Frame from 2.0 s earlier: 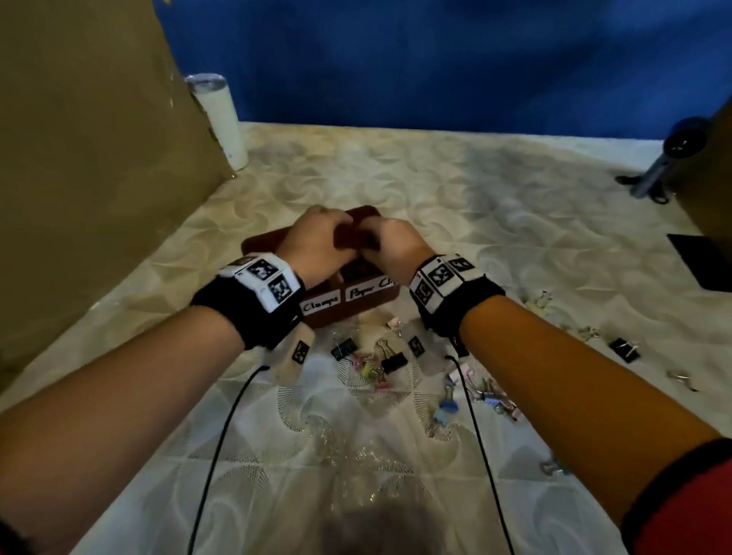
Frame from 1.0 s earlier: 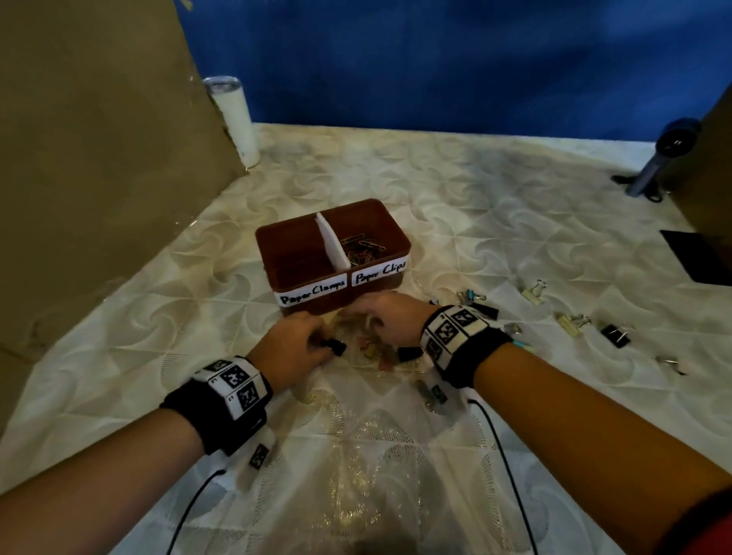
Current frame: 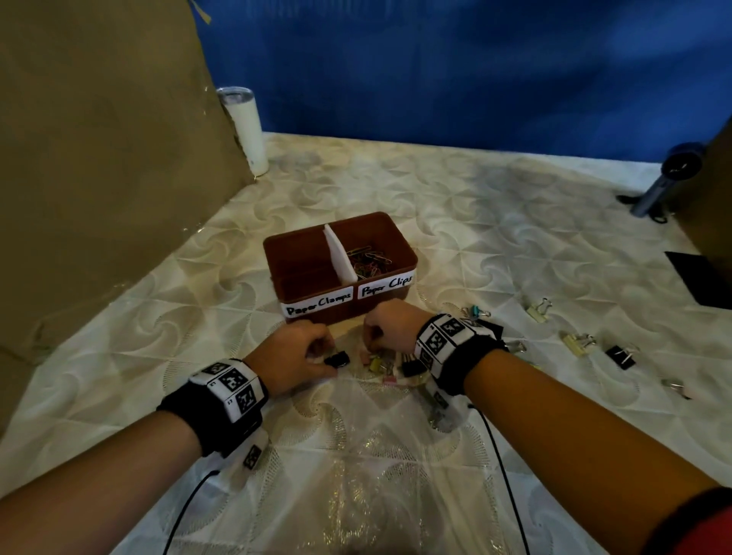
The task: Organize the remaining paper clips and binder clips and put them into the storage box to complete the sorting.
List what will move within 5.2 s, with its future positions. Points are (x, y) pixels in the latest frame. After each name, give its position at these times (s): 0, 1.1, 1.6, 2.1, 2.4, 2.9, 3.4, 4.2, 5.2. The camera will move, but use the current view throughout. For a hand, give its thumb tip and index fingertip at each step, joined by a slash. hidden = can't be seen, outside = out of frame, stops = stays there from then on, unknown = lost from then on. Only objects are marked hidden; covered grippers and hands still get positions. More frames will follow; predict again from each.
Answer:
black binder clip: (336, 359) (338, 359) (348, 362) (365, 349) (364, 358) (357, 336) hidden hidden hidden
black binder clip: (413, 367) (413, 367) (413, 367) (423, 374) (426, 377) (439, 295) hidden hidden hidden
small yellow binder clip: (376, 366) (376, 366) (376, 366) (376, 366) (378, 368) (375, 342) hidden hidden hidden
left hand: (340, 369)/(334, 348) (336, 361)/(330, 353) (353, 367)/(345, 353) (374, 355)/(391, 334) (381, 376)/(386, 359) (377, 350)/(384, 338) (307, 259)/(322, 242) (407, 413)/(411, 397) (404, 365)/(400, 354)
right hand: (371, 344)/(370, 340) (385, 304)/(382, 309) (399, 295)/(409, 275) (422, 373)/(406, 356) (426, 379)/(410, 361) (434, 301)/(423, 283) (332, 271)/(327, 244) (463, 420)/(462, 394) (476, 341)/(469, 339)

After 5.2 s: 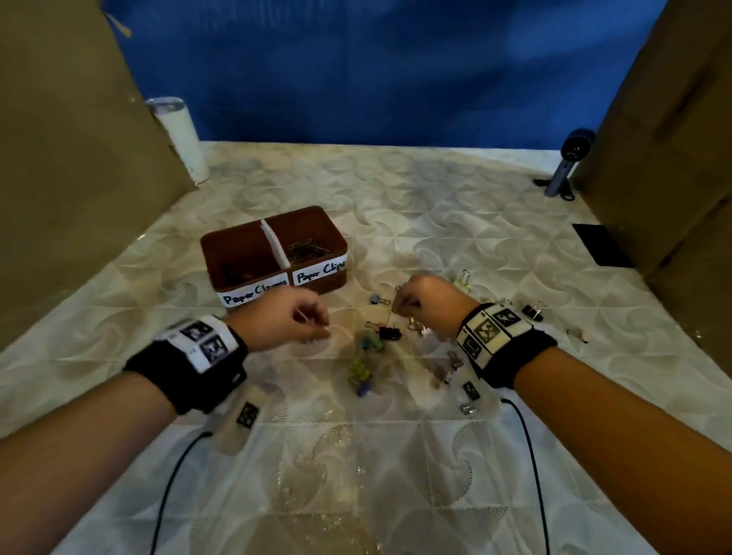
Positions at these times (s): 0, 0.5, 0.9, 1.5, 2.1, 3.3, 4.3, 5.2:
lime green binder clips: (359, 373) (359, 373) (359, 373) (359, 373) (359, 373) (362, 359) (279, 275) hidden
small teal binder clip: (368, 342) (368, 342) (368, 342) (368, 342) (368, 342) hidden (294, 298) hidden
black binder clip: (390, 333) (390, 333) (390, 333) (390, 327) (340, 275) hidden hidden hidden
black binder clip: (416, 302) (416, 302) (416, 302) (414, 310) (411, 279) hidden hidden hidden
black binder clip: hidden hidden hidden hidden (439, 352) (435, 352) (368, 270) hidden
left hand: (331, 335)/(328, 326) (232, 231)/(243, 230) (375, 301)/(368, 279) (392, 342)/(398, 322) (339, 292)/(339, 273) (373, 392)/(382, 340) (305, 292)/(306, 275) (353, 342)/(352, 326)
right hand: (399, 309)/(394, 309) (247, 238)/(234, 226) (412, 286)/(401, 262) (407, 332)/(402, 313) (398, 295)/(394, 287) (426, 373)/(417, 321) (368, 286)/(358, 265) (375, 305)/(359, 297)

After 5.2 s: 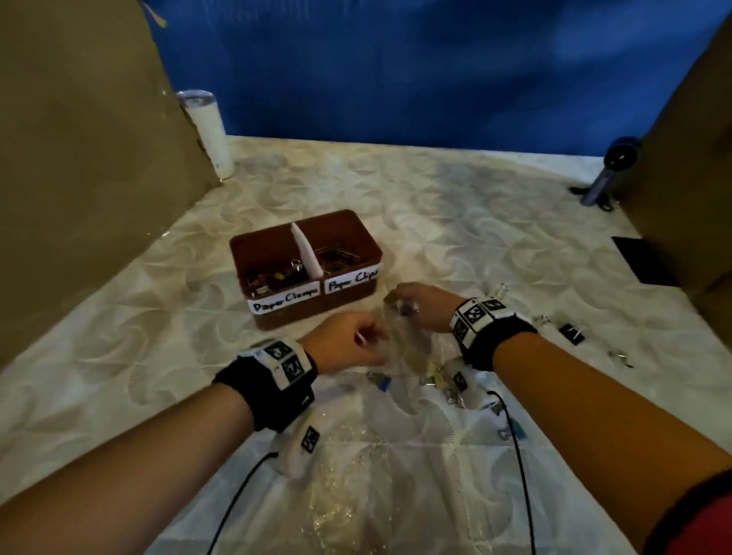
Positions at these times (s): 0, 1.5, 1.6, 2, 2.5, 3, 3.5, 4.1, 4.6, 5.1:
blue binder clip: (382, 382) hidden hidden hidden hidden (357, 300) hidden hidden hidden hidden
small pink and gold binder clips: (437, 379) (437, 379) (437, 379) (441, 382) (394, 342) (345, 299) hidden hidden hidden hidden
left hand: (388, 357)/(387, 340) (449, 393)/(447, 381) (447, 392)/(446, 381) (465, 401)/(468, 377) (461, 398)/(462, 385) (369, 305)/(366, 299) (278, 215)/(289, 211) (538, 323)/(522, 280) (540, 334)/(542, 323) (546, 340)/(555, 312)
right hand: (406, 316)/(389, 307) (503, 433)/(492, 412) (506, 436)/(495, 417) (506, 435)/(495, 425) (500, 422)/(491, 412) (419, 312)/(411, 303) (285, 249)/(281, 238) (602, 350)/(596, 312) (629, 372)/(620, 360) (629, 387)/(603, 375)

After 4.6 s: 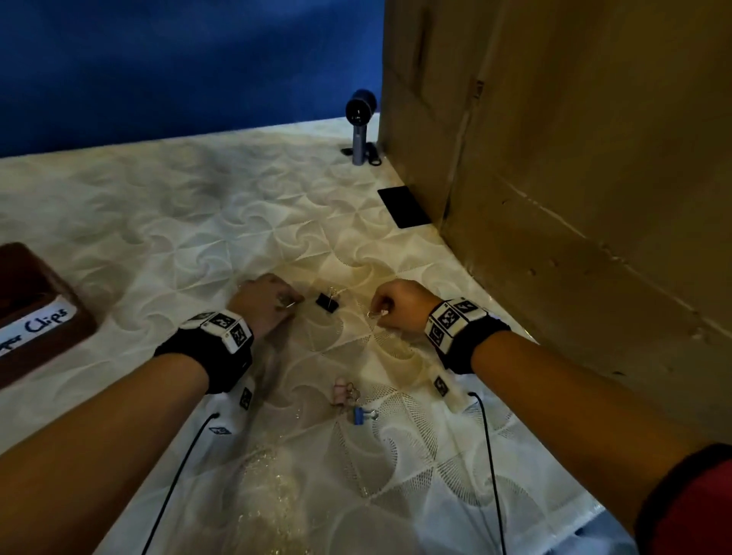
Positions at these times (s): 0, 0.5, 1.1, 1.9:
black binder clip: (327, 302) (327, 302) (324, 296) (278, 310)
pink binder clip: (341, 394) (341, 394) (347, 388) (363, 325)
left hand: (296, 313)/(301, 300) (289, 321)/(297, 288) (351, 305)/(322, 295) (295, 325)/(281, 312)
right hand: (380, 322)/(372, 312) (361, 342)/(347, 337) (349, 413)/(335, 385) (353, 347)/(344, 332)

